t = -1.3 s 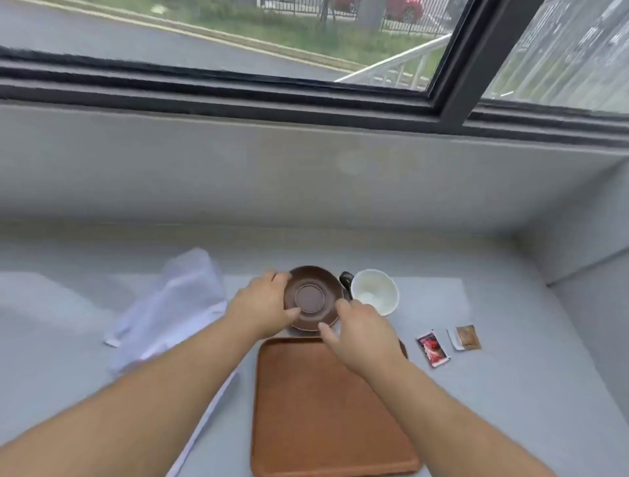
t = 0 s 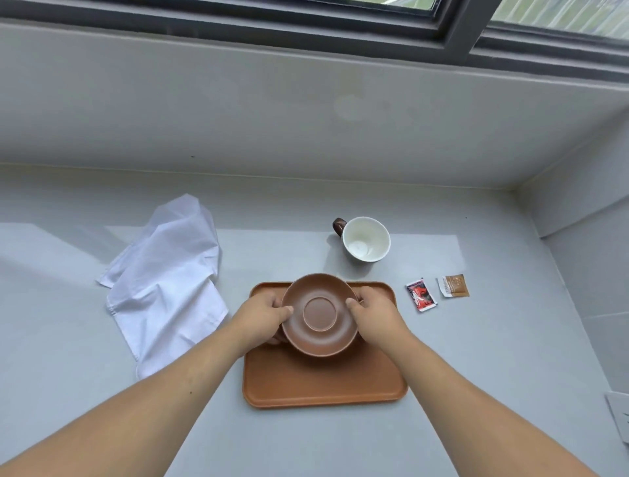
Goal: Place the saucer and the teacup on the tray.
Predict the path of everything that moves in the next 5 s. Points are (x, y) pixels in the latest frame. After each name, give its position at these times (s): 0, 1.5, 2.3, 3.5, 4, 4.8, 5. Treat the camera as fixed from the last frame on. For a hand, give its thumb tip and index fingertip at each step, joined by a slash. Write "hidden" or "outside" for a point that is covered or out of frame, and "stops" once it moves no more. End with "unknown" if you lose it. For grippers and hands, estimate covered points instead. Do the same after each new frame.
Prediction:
brown saucer: (320, 315) (326, 334) stops
brown teacup with white interior: (365, 241) (365, 241) (365, 241) (365, 241) (364, 241) (328, 332) (329, 332)
left hand: (289, 306)/(278, 314) (297, 329)/(284, 331) (297, 327)/(286, 329) (299, 322)/(287, 326) (330, 233)/(334, 210) (287, 338)/(289, 332) (287, 338)/(291, 331)
right hand: (349, 298)/(351, 307) (356, 320)/(369, 328) (355, 322)/(369, 327) (352, 318)/(367, 325) (384, 251)/(378, 248) (354, 329)/(346, 319) (354, 328)/(348, 320)

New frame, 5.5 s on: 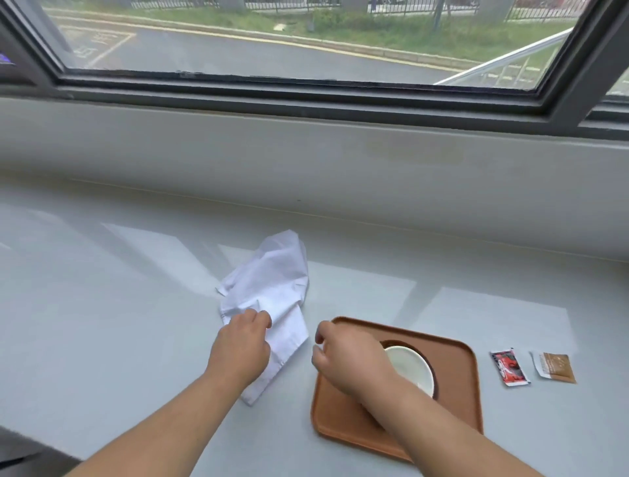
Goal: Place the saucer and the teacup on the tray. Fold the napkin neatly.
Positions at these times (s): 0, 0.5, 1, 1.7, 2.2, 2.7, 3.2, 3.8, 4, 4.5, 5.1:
white cloth napkin: (270, 300) (265, 299) (261, 277) (265, 263) (196, 146) (207, 277) (208, 359) (217, 335) (220, 334) (221, 337) (213, 336)
left hand: (251, 340)/(264, 327) (227, 334)/(232, 332) (240, 273)/(242, 273) (158, 185)/(173, 186) (42, 57)/(29, 65) (105, 301)/(86, 303) (108, 429)/(112, 435) (161, 330)/(150, 328) (176, 280)/(177, 258) (175, 276)/(160, 275) (190, 359)/(206, 327)
right hand: (318, 344)/(320, 338) (232, 376)/(253, 358) (256, 300)/(260, 289) (309, 203)/(303, 204) (281, 75)/(278, 79) (294, 310)/(284, 303) (280, 432)/(283, 451) (281, 357)/(288, 367) (282, 353)/(288, 362) (284, 353)/(288, 359) (260, 346)/(259, 349)

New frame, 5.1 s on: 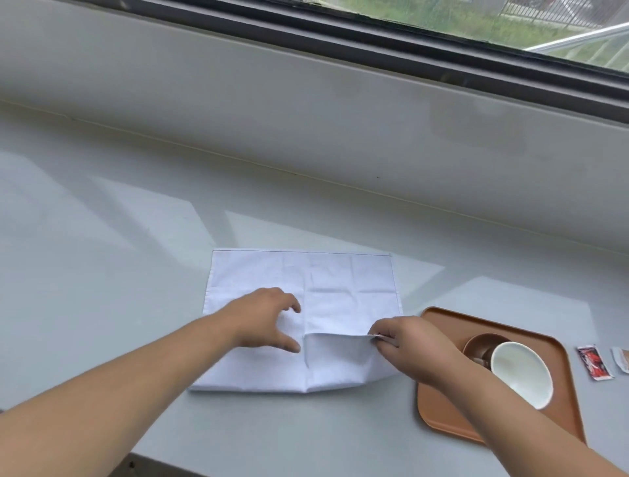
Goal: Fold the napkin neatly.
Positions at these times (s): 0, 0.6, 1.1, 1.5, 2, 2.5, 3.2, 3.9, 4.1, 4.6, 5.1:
white cloth napkin: (305, 323) (309, 317) (304, 290) (305, 289) (306, 291) (305, 290) (310, 301) (312, 304) (311, 303) (313, 303) (358, 313)
left hand: (298, 350)/(299, 313) (228, 332)/(218, 327) (224, 259)/(212, 265) (228, 247)/(217, 255) (228, 248)/(212, 249) (245, 318)/(235, 294) (224, 340)/(234, 325) (230, 281)/(227, 294) (238, 300)/(202, 297) (227, 283)/(221, 297) (397, 330)/(395, 326)
right hand: (377, 338)/(373, 341) (398, 316)/(391, 322) (388, 256)/(387, 256) (386, 253)/(393, 259) (390, 259)/(399, 263) (369, 328)/(377, 310) (397, 353)/(397, 352) (398, 336)/(395, 354) (405, 356)/(402, 346) (392, 363)/(390, 354) (399, 363)/(391, 350)

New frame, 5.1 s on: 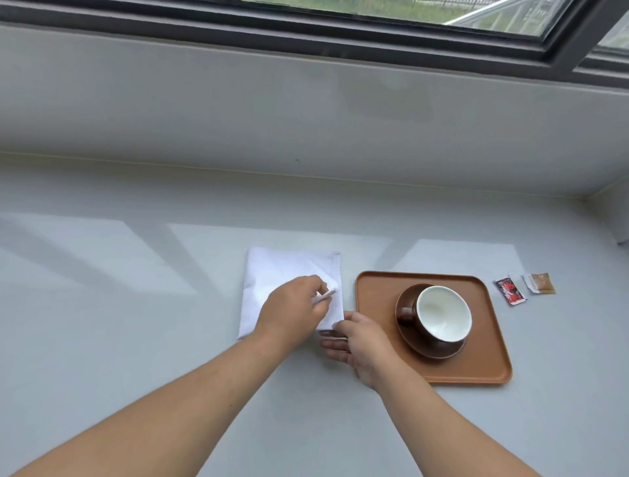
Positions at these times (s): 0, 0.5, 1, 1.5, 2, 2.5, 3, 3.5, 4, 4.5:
white cloth napkin: (288, 290) (295, 292) (293, 297) (284, 306) (250, 344) (252, 346) (254, 344) (256, 340) stops
left hand: (324, 297)/(323, 293) (313, 309)/(304, 316) (254, 284)/(245, 258) (245, 281)/(236, 277) (208, 356)/(176, 364) (255, 297)/(257, 276) (246, 288)/(242, 280) (249, 275)/(242, 274) (222, 311)/(212, 303) (187, 372)/(212, 340)
right hand: (335, 328)/(326, 319) (347, 305)/(347, 325) (336, 325)/(332, 327) (335, 325)/(332, 325) (308, 310)/(302, 306) (312, 314)/(307, 315) (316, 314)/(314, 314) (317, 312)/(316, 312) (317, 323)/(323, 324) (278, 412)/(281, 398)

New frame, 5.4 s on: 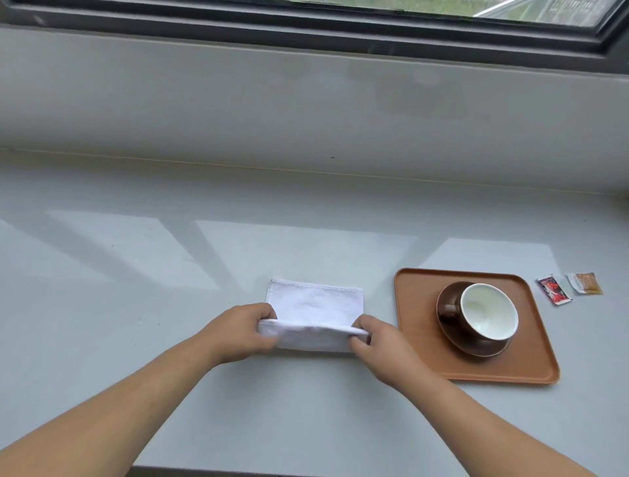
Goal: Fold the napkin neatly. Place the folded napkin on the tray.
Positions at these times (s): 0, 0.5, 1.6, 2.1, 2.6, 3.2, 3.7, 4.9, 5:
white cloth napkin: (314, 318) (315, 306) (315, 310) (330, 338) (327, 321) (328, 320) (346, 318) (414, 326) (417, 331)
left hand: (270, 338)/(268, 331) (279, 291)/(272, 296) (272, 310)/(268, 305) (287, 375)/(308, 315) (316, 315)/(304, 329) (320, 305)/(308, 293) (343, 308)/(333, 299) (424, 312)/(405, 302) (424, 316)/(406, 302)
right hand: (357, 341)/(355, 341) (355, 292)/(359, 296) (312, 349)/(311, 325) (357, 352)/(351, 352) (344, 320)/(351, 332) (350, 309)/(360, 319) (365, 319)/(373, 324) (430, 339)/(428, 353) (434, 343)/(434, 357)

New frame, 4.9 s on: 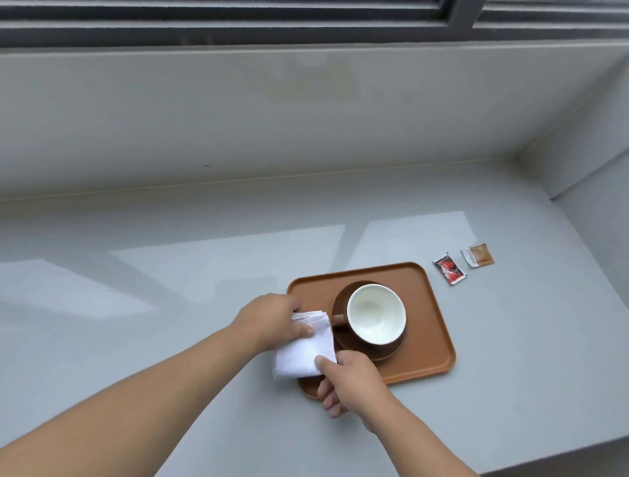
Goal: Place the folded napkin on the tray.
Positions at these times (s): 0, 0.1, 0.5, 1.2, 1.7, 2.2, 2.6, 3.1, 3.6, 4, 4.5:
brown saucer: (369, 322) (369, 322) (369, 322) (369, 322) (369, 322) (369, 322) (373, 315) (376, 309) stops
brown teacup with white interior: (374, 315) (374, 315) (374, 315) (374, 315) (374, 315) (374, 315) (380, 309) (383, 303) stops
white cloth napkin: (304, 346) (308, 350) (316, 354) (315, 350) (315, 348) (315, 349) (316, 351) (318, 346) (328, 338) (326, 342) (313, 357)
left hand: (313, 328)/(293, 320) (316, 331)/(297, 319) (326, 333)/(306, 320) (316, 336)/(309, 328) (314, 337)/(300, 321) (313, 332)/(303, 326) (322, 333)/(307, 322) (325, 326)/(308, 317) (317, 330)/(308, 317) (314, 331)/(310, 320) (318, 338)/(308, 320)
right hand: (319, 359)/(320, 373) (324, 360)/(327, 375) (331, 374)/(355, 392) (310, 382)/(316, 365) (305, 383)/(314, 363) (307, 370)/(330, 374) (339, 355)/(346, 355) (335, 361)/(353, 351) (304, 381)/(310, 366) (304, 366)/(303, 355) (331, 351)/(335, 321)

